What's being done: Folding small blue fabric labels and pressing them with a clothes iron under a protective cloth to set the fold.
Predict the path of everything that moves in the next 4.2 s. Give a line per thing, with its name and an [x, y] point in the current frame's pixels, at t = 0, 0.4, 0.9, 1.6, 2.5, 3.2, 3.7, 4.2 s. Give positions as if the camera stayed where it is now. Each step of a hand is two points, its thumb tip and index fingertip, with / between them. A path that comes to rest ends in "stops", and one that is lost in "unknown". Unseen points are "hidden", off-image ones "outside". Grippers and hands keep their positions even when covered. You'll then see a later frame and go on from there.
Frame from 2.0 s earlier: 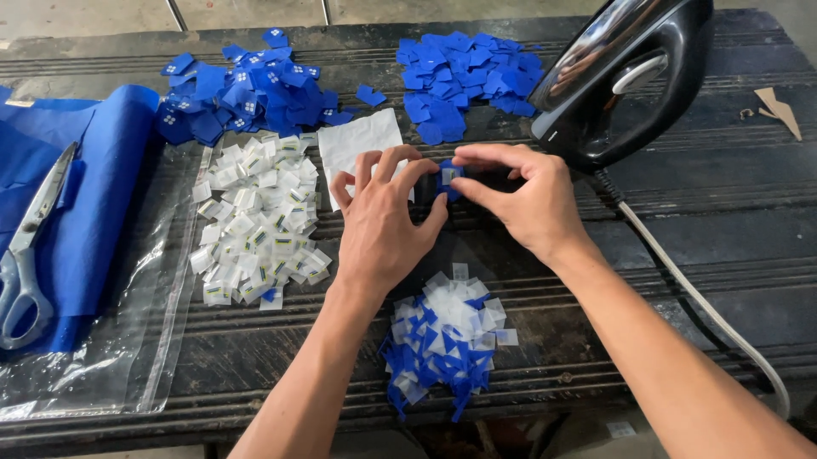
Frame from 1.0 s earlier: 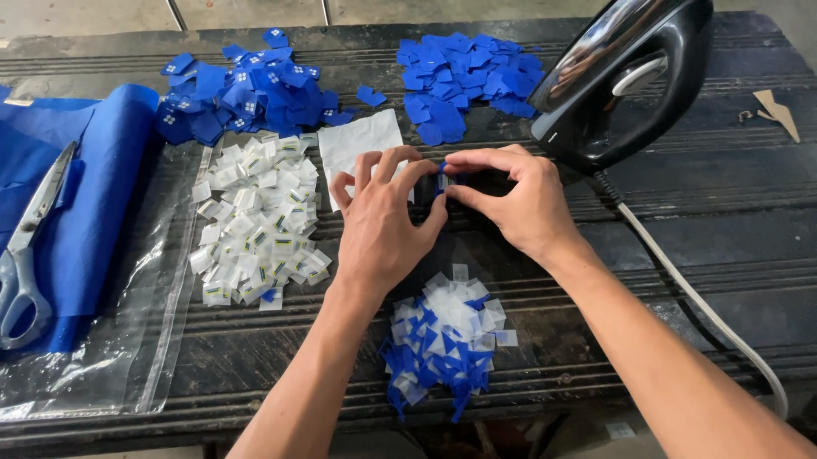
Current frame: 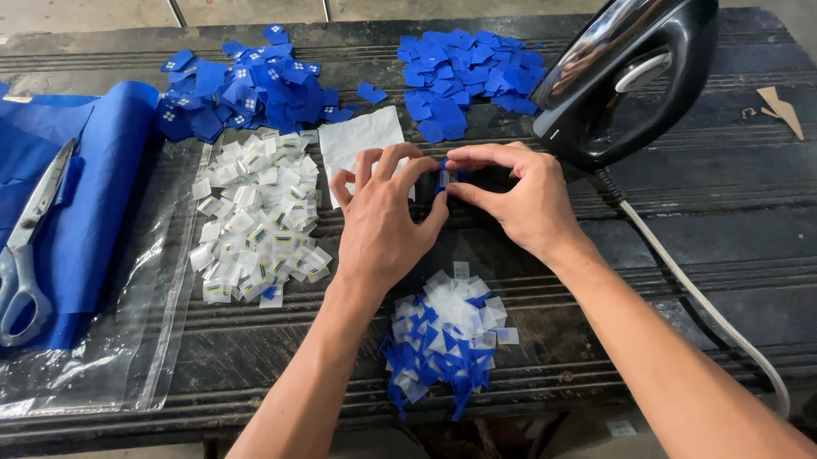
left hand: [440, 199]/[436, 173] [440, 200]/[438, 168] [440, 201]/[439, 171] [441, 200]/[441, 176] [440, 198]/[437, 167] [440, 200]/[440, 172] [439, 199]/[436, 157] [403, 211]/[412, 141]
right hand: [442, 187]/[445, 155] [443, 185]/[446, 155] [442, 187]/[445, 154] [444, 184]/[445, 155] [445, 183]/[446, 154] [447, 182]/[449, 152] [450, 184]/[454, 150] [454, 182]/[461, 148]

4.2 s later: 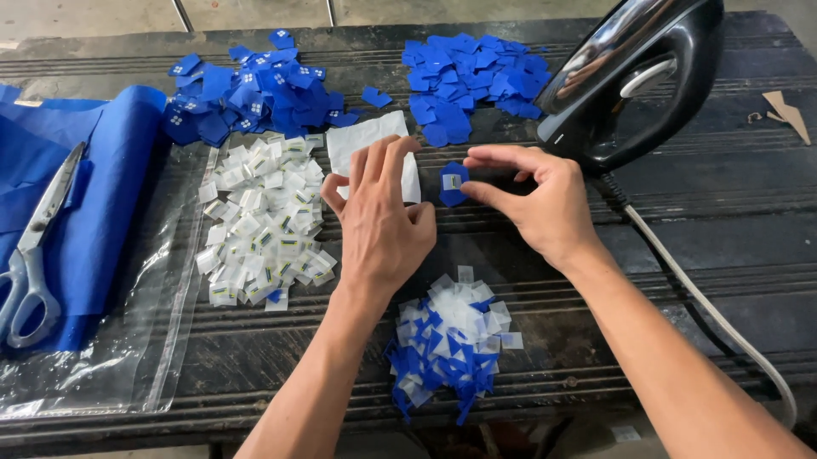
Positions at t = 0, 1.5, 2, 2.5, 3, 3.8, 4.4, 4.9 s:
black clothes iron: [633, 82] [633, 82] [633, 82] [633, 82] [633, 82] [633, 82] [651, 33] [587, 144]
white pressing cloth: [370, 150] [460, 179] [465, 175] [453, 187] [451, 193] stops
left hand: [408, 215]/[416, 146] [460, 238]/[493, 156] [392, 161]/[389, 130] [412, 175]/[384, 135] [416, 180]/[397, 146] [444, 207]/[438, 173] [444, 208]/[438, 175] [452, 210]/[436, 174]
right hand: [458, 187]/[465, 153] [495, 145]/[490, 155] [501, 147]/[501, 147] [491, 166]/[494, 159] [485, 171]/[491, 162] [542, 143]/[558, 148] [665, 55]/[661, 85] [554, 25]/[593, 82]

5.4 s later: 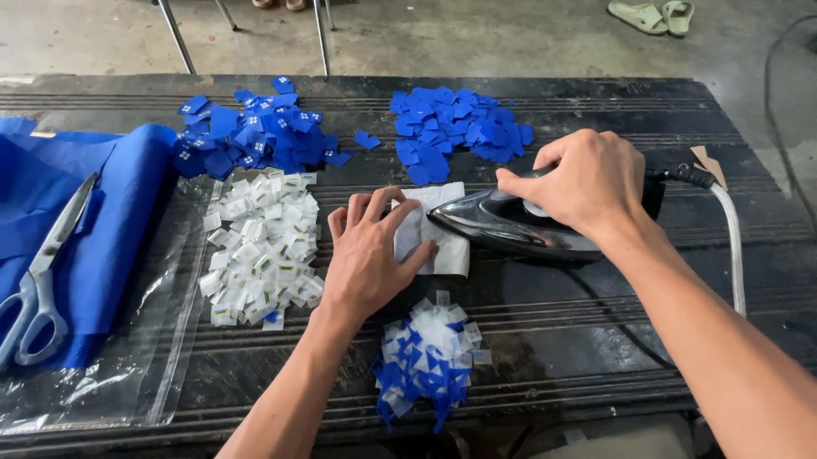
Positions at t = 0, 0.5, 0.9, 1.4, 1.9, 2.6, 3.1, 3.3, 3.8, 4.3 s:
black clothes iron: [543, 219] [544, 222] [543, 220] [538, 218] [539, 223] [566, 112] [575, 127] [574, 137] stops
white pressing cloth: [430, 231] [430, 231] [430, 231] [430, 231] [430, 231] [430, 231] [430, 231] [430, 231] [432, 225] [427, 201]
left hand: [428, 247]/[417, 209] [429, 248]/[417, 208] [429, 248]/[416, 208] [430, 247]/[417, 208] [430, 248]/[417, 208] [433, 244]/[417, 208] [432, 240]/[418, 200] [431, 273]/[437, 211] [426, 264]/[430, 227] [413, 226]/[426, 211]
right hand: [507, 178]/[542, 195] [507, 174]/[542, 194] [510, 177]/[543, 191] [508, 176]/[538, 193] [505, 180]/[539, 197] [631, 96]/[617, 113] [635, 130]/[606, 152] [644, 155]/[629, 160] [481, 227]/[491, 219] [468, 231]/[475, 225]

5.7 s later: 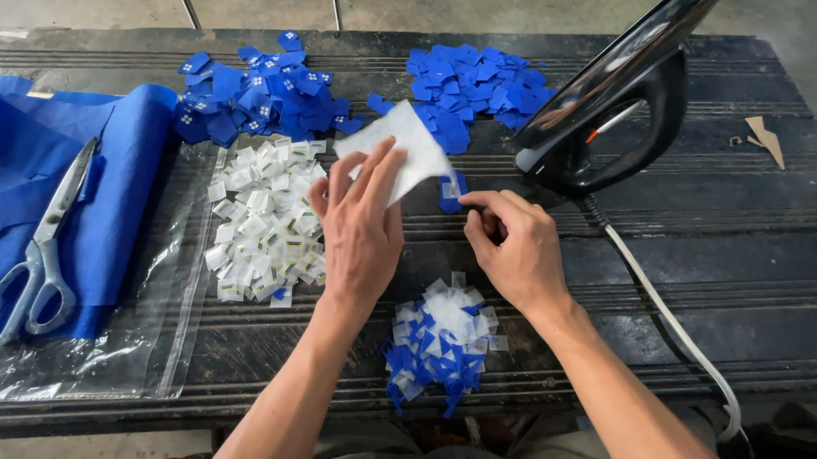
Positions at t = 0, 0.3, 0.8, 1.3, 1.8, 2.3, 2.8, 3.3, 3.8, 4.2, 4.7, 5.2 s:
white pressing cloth: [393, 153] [374, 168] [379, 172] [384, 166] stops
left hand: [381, 196]/[403, 157] [349, 218]/[378, 167] [349, 211]/[380, 182] [398, 202]/[389, 195] [443, 204]/[444, 158] [450, 200]/[452, 140] [449, 192]/[420, 131] [448, 188]/[424, 139] [449, 189]/[427, 137] [444, 191]/[424, 136] [440, 193]/[418, 134] [444, 193]/[416, 133]
right hand: [473, 215]/[461, 206] [474, 215]/[461, 203] [472, 214]/[461, 201] [467, 212]/[461, 204] [454, 199]/[460, 198] [462, 202]/[461, 193] [454, 197]/[465, 182] [452, 204]/[464, 187] [451, 196]/[460, 179] [450, 193]/[463, 182] [455, 191]/[461, 181] [457, 183]/[457, 179]

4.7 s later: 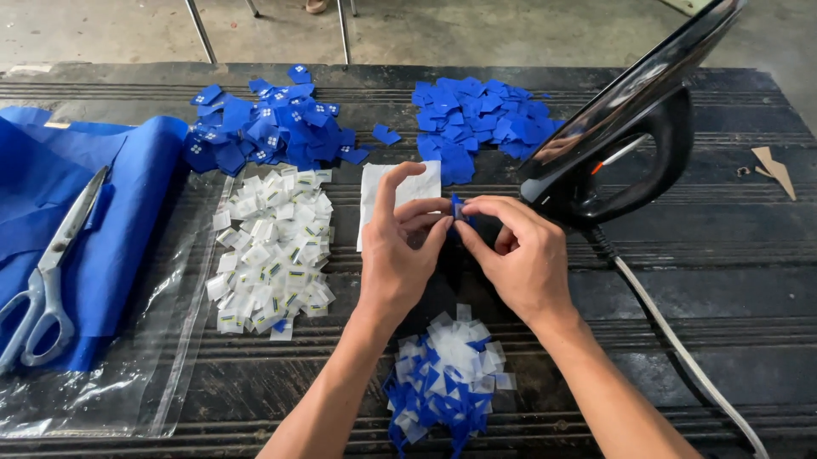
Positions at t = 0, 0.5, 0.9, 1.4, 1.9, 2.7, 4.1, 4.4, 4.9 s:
white pressing cloth: [400, 201] [400, 201] [400, 201] [400, 201] [400, 201] [400, 201] [386, 194] stops
small blue fabric piece: [457, 210] [454, 209] [459, 213] [453, 203] [451, 204] [315, 116] [311, 122] stops
small translucent transfer label: [458, 214] [458, 213] [470, 203] [447, 339] [440, 340] hidden hidden hidden hidden
small blue fabric piece: hidden hidden hidden hidden hidden [459, 173] [457, 194] [450, 209] [446, 226]
left hand: [444, 225]/[421, 168] [447, 226]/[420, 167] [445, 223]/[415, 165] [436, 213]/[407, 167] [435, 214]/[406, 171] [310, 120]/[285, 109] [444, 212]/[436, 186] [406, 217]/[417, 188] [399, 222]/[409, 203]
right hand: [459, 224]/[465, 214] [461, 216]/[461, 212] [484, 202]/[477, 203] [459, 331]/[455, 337] [447, 339]/[451, 339] [453, 221]/[457, 233] [457, 220]/[448, 219] [449, 227]/[449, 216] [456, 236]/[450, 225]

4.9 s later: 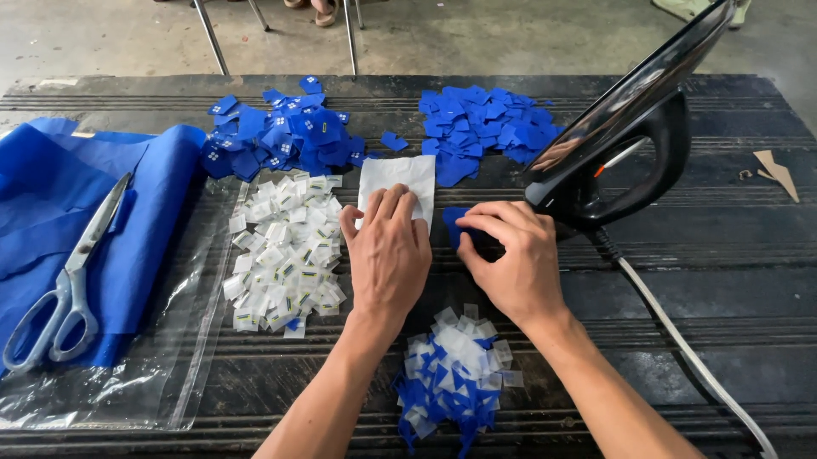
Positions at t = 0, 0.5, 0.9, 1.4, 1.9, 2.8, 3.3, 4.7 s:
small translucent transfer label: hidden hidden hidden hidden [368, 183] [462, 221] [467, 216] [456, 233]
left hand: [408, 223]/[418, 205] [405, 219]/[413, 197] [346, 186]/[329, 167] [333, 186]/[326, 167] [381, 173]/[355, 129] [456, 207]/[458, 199] [461, 213]/[452, 192] [446, 249]/[447, 221]
right hand: [464, 237]/[457, 226] [455, 233]/[457, 229] [464, 226]/[458, 224] [463, 227]/[456, 223] [460, 214]/[452, 210] [469, 221]/[470, 221] [465, 220]/[474, 221] [456, 241]/[456, 226]

